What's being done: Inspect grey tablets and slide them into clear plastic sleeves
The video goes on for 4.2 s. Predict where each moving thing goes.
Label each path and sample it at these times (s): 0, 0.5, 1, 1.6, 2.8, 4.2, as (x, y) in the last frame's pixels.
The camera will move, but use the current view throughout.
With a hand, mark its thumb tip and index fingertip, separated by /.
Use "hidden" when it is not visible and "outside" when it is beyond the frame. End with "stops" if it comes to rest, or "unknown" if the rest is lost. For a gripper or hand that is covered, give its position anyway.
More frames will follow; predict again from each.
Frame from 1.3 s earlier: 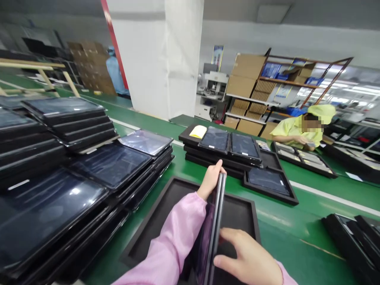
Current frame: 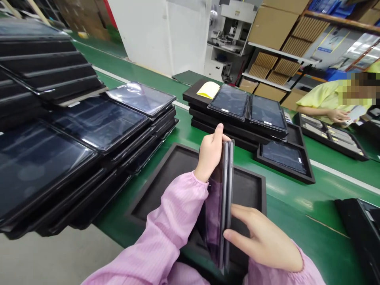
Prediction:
grey tablet in clear sleeve: (218, 203) (217, 197) (216, 195) (216, 194) (216, 218) (216, 233)
grey tablet in clear sleeve: (229, 203) (228, 197) (228, 194) (227, 194) (229, 219) (227, 234)
left hand: (222, 120)/(229, 148) (218, 122)/(228, 143) (218, 119)/(226, 143) (215, 119)/(224, 143) (239, 120)/(237, 159) (253, 131)/(247, 172)

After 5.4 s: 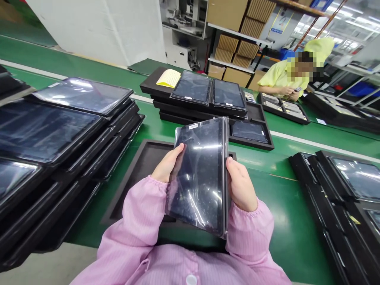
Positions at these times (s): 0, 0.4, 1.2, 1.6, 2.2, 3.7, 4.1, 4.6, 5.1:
grey tablet in clear sleeve: (197, 176) (197, 174) (203, 171) (208, 166) (212, 163) (211, 178) (213, 178) (213, 182) (209, 192)
grey tablet in clear sleeve: (206, 177) (206, 175) (211, 172) (221, 165) (225, 163) (224, 179) (226, 178) (226, 182) (222, 193)
left hand: (184, 143)/(186, 147) (184, 141)/(186, 146) (194, 132)/(201, 143) (202, 129)/(207, 139) (208, 128)/(209, 139) (214, 133)/(217, 145) (216, 133)/(217, 145) (216, 137)/(220, 146) (212, 146)/(217, 153)
right hand: (226, 155)/(215, 173) (222, 157)/(213, 169) (201, 200)/(200, 157) (205, 194)/(202, 179) (206, 194)/(202, 181) (209, 212)/(205, 187) (210, 213)/(212, 197) (209, 221)/(218, 204) (207, 228)/(204, 203)

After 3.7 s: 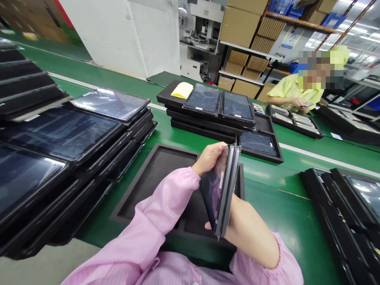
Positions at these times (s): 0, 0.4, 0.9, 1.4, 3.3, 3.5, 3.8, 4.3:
grey tablet in clear sleeve: (217, 188) (219, 188) (219, 192) (214, 203) (219, 195) (208, 182) (203, 178) (202, 176)
grey tablet in clear sleeve: (230, 190) (232, 190) (232, 193) (227, 205) (233, 190) (219, 179) (213, 177) (211, 174)
left hand: (222, 145)/(224, 155) (225, 144)/(225, 155) (224, 148)/(227, 157) (220, 157)/(224, 163) unknown
right hand: (214, 223)/(210, 197) (214, 225)/(218, 208) (213, 234)/(223, 216) (211, 240)/(209, 214) (231, 207)/(224, 195) (214, 218)/(211, 189) (207, 221)/(206, 187) (213, 226)/(204, 200)

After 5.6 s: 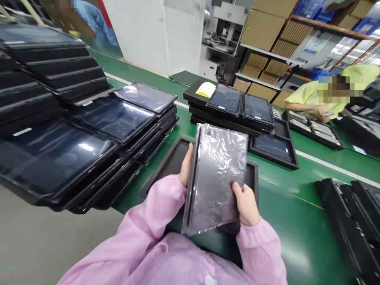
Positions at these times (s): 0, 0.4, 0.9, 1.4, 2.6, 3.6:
grey tablet in clear sleeve: (213, 180) (220, 176) (219, 177) (223, 180) (178, 176) (208, 184)
grey tablet in clear sleeve: (218, 179) (221, 174) (220, 175) (224, 178) (271, 202) (253, 189)
clear plastic sleeve: (218, 179) (221, 174) (219, 174) hidden (271, 202) (253, 189)
left hand: (197, 149)/(210, 157) (211, 193)/(209, 179) (210, 193)/(210, 183) (208, 196)/(211, 187) (173, 185)/(170, 184) (190, 198)/(190, 193)
right hand: (230, 179)/(227, 185) (243, 175)/(244, 179) (209, 193)/(206, 198) unknown

